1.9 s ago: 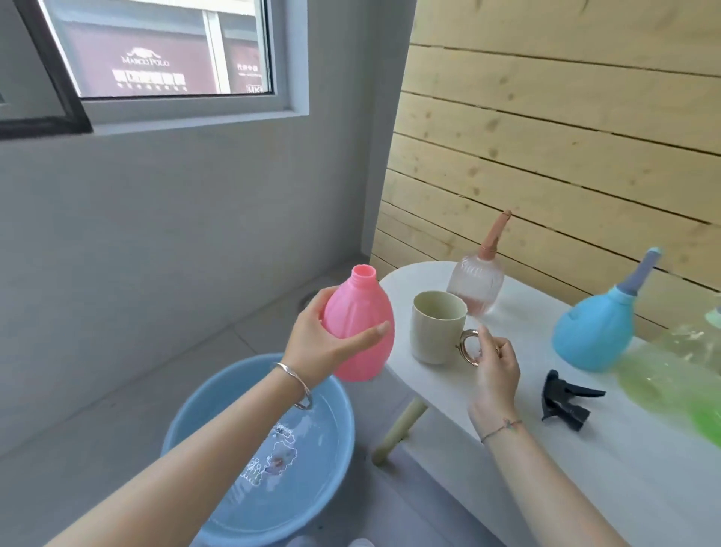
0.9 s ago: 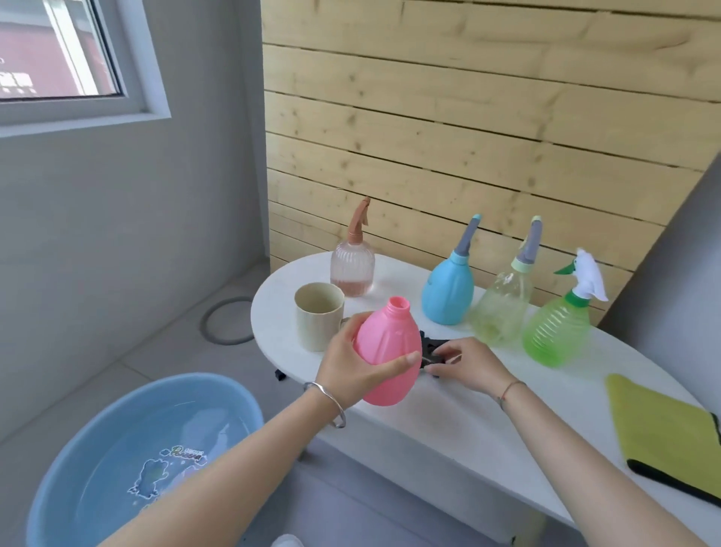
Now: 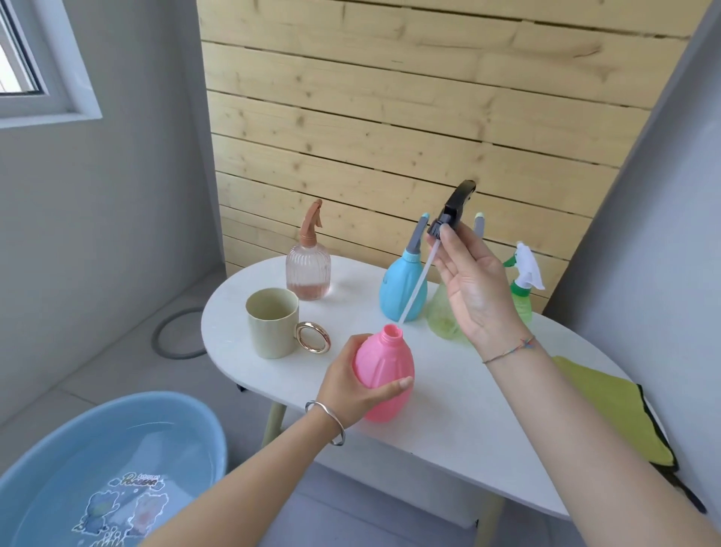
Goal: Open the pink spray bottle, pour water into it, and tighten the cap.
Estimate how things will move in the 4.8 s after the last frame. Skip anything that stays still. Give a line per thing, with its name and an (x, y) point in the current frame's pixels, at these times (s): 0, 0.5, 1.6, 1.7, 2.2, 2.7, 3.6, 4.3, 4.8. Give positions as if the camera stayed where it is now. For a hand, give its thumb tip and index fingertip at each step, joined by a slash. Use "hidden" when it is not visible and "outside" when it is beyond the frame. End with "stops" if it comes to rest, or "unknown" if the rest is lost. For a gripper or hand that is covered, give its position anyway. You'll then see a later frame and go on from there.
pink spray bottle: (385, 376) (384, 376) (400, 375) (399, 373) (399, 372) (399, 374) (400, 375) (406, 374) (405, 372)
black spray head: (453, 210) (401, 304) (418, 312) (417, 311) (411, 316) (398, 307) (417, 307) (424, 308) (426, 306)
left hand: (411, 382)/(380, 340) (405, 397)/(376, 333) (419, 398)/(388, 334) (421, 395)/(388, 335) (420, 392)/(387, 334) (422, 395)/(389, 335) (423, 389)/(400, 328) (424, 389)/(401, 338) (426, 386)/(408, 338)
right hand: (441, 230)/(439, 220) (396, 336)/(388, 313) (397, 339)/(412, 321) (420, 335)/(434, 334) (463, 326)/(445, 318) (384, 334)/(404, 316) (395, 333)/(401, 324) (407, 337)/(408, 320) (405, 333)/(408, 319)

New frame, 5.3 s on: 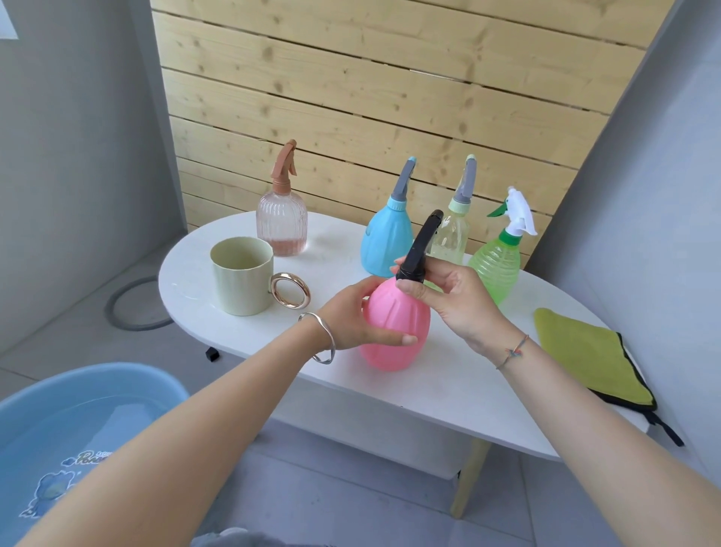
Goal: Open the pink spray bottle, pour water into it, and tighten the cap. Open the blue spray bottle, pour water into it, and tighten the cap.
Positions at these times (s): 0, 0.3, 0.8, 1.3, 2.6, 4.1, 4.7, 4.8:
pink spray bottle: (395, 325) (396, 323) (358, 256) (334, 238) stops
black spray head: (419, 248) (420, 246) (376, 174) (342, 168) stops
blue spray bottle: (386, 239) (386, 239) (386, 239) (386, 239) (386, 239) (427, 304) (407, 312) (409, 307)
gray and blue spray head: (402, 182) (402, 182) (402, 182) (402, 182) (402, 182) (471, 197) (431, 203) (437, 203)
left hand: (411, 336)/(403, 287) (413, 330)/(401, 287) (282, 171)/(277, 175) (293, 204)/(264, 173) (287, 204)/(265, 196) (452, 302)/(414, 256) (393, 247)/(421, 269) (383, 248)/(409, 278)
right hand: (397, 284)/(396, 263) (400, 281)/(401, 258) (357, 204)/(357, 195) (328, 192)/(326, 182) (376, 189)/(392, 165) (470, 214)/(443, 210) (434, 214)/(405, 214) (431, 218)/(409, 214)

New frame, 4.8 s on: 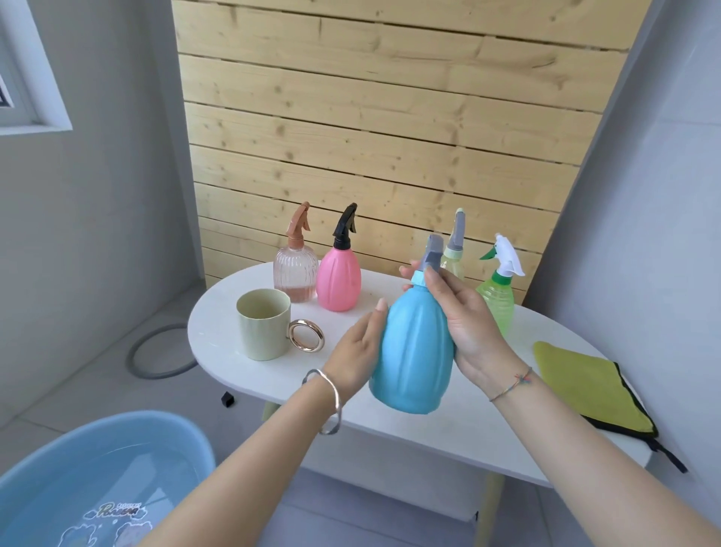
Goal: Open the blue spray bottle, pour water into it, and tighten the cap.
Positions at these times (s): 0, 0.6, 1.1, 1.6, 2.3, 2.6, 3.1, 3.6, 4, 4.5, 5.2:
cream mug with gold ring handle: (265, 324) (265, 324) (265, 324) (265, 324) (265, 324) (256, 323) (71, 396) (110, 482) (129, 490) (125, 498) (92, 472)
blue spray bottle: (412, 346) (383, 365) (351, 377) (331, 375) (289, 358) (166, 383) outside (31, 520) (48, 536) outside outside
gray and blue spray head: (430, 256) (427, 249) (450, 226) (395, 344) (405, 344) (405, 344) hidden hidden hidden hidden hidden
left hand: (387, 297)/(411, 321) (387, 313)/(404, 332) (370, 335)/(373, 343) (346, 333)/(351, 342) (286, 326)/(298, 331) (152, 366)/(162, 361) outside (13, 491)/(4, 489) (28, 506)/(18, 503) (34, 526)/(27, 516) (50, 546)/(33, 527)
right hand: (426, 271)/(407, 267) (428, 260)/(406, 255) (437, 241)/(437, 243) (392, 355)/(407, 352) (332, 317)/(331, 323) (293, 324)/(287, 330) (117, 361)/(117, 379) (109, 452)/(132, 458) (124, 471)/(145, 468) (132, 473)/(152, 475) (128, 440)/(142, 442)

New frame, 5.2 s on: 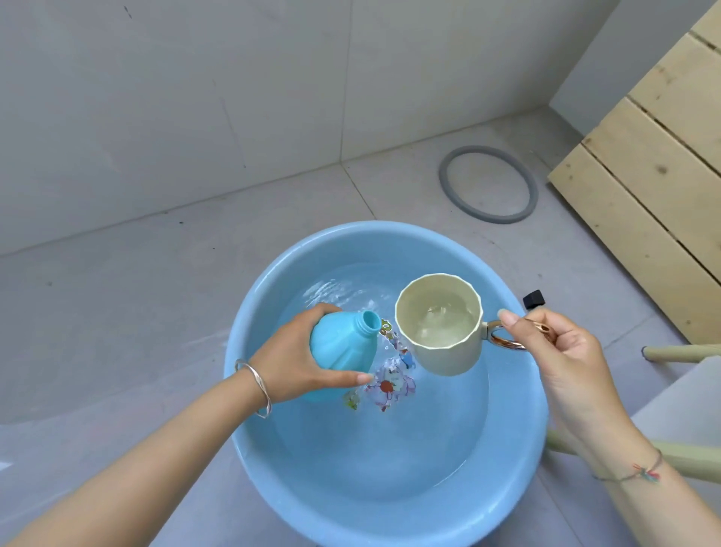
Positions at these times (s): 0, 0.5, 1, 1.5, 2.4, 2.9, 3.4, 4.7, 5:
cream mug with gold ring handle: (442, 324) (411, 332) (416, 332) (422, 329) (415, 325) (412, 322) (401, 316) (437, 341) (436, 365)
blue spray bottle: (340, 352) (337, 357) (340, 357) (343, 361) (345, 371) (348, 373) (350, 375) (338, 370) (339, 370)
left hand: (370, 377)/(350, 319) (366, 388)/(346, 326) (368, 389)/(348, 327) (369, 395)/(349, 330) (379, 400)/(357, 341) (381, 397)/(361, 342) (382, 397)/(362, 346) (374, 387)/(351, 340) (375, 388)/(350, 340)
right hand: (499, 315)/(525, 342) (471, 314)/(503, 339) (482, 309)/(508, 334) (483, 307)/(513, 332) (475, 305)/(507, 327) (464, 307)/(503, 326) (451, 310)/(486, 327) (467, 315)/(474, 341) (447, 336)/(459, 357)

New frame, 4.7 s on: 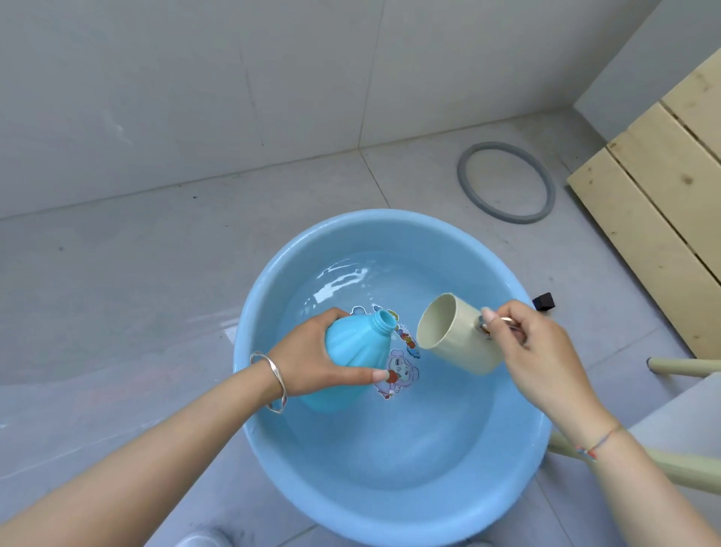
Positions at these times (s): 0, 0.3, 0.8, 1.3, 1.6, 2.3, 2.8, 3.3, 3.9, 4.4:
cream mug with gold ring handle: (462, 334) (453, 358) (443, 384) (441, 350) (449, 324) (453, 325) (462, 320) (465, 315) (466, 314) (462, 310)
left hand: (385, 376)/(362, 328) (386, 377)/(361, 327) (384, 375)/(361, 328) (385, 378)/(361, 328) (386, 381)/(365, 327) (384, 384)/(365, 326) (382, 385)/(363, 328) (385, 389)/(365, 330) (391, 392)/(370, 332) (390, 394)/(372, 333)
right hand: (483, 311)/(487, 338) (459, 331)/(469, 353) (453, 347)/(465, 376) (492, 329)/(505, 366) (504, 316)/(529, 345) (500, 313)/(530, 341) (504, 312)/(537, 337) (501, 308)/(540, 336) (494, 307)/(534, 333) (480, 310)/(520, 335)

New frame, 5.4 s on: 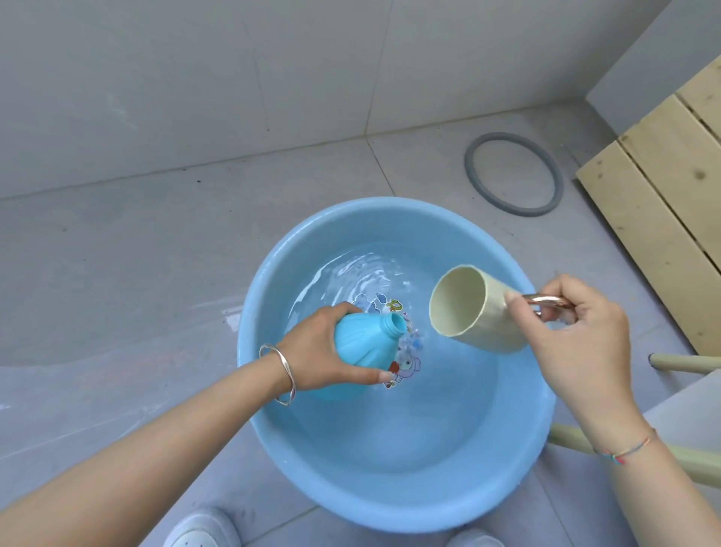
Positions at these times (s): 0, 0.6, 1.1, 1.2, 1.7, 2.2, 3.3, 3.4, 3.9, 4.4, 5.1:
cream mug with gold ring handle: (478, 309) (461, 361) (455, 364) (460, 358) (473, 313) (462, 313) (479, 304) (480, 303) (477, 304) (473, 303) (467, 299)
right hand: (508, 295)/(538, 319) (464, 354)/(486, 361) (476, 348)/(507, 368) (488, 343)/(516, 368) (530, 299)/(558, 335) (507, 304)/(542, 331) (521, 296)/(559, 328) (520, 296)/(557, 328) (508, 297)/(548, 328) (494, 299)/(534, 326) (480, 303)/(515, 330)

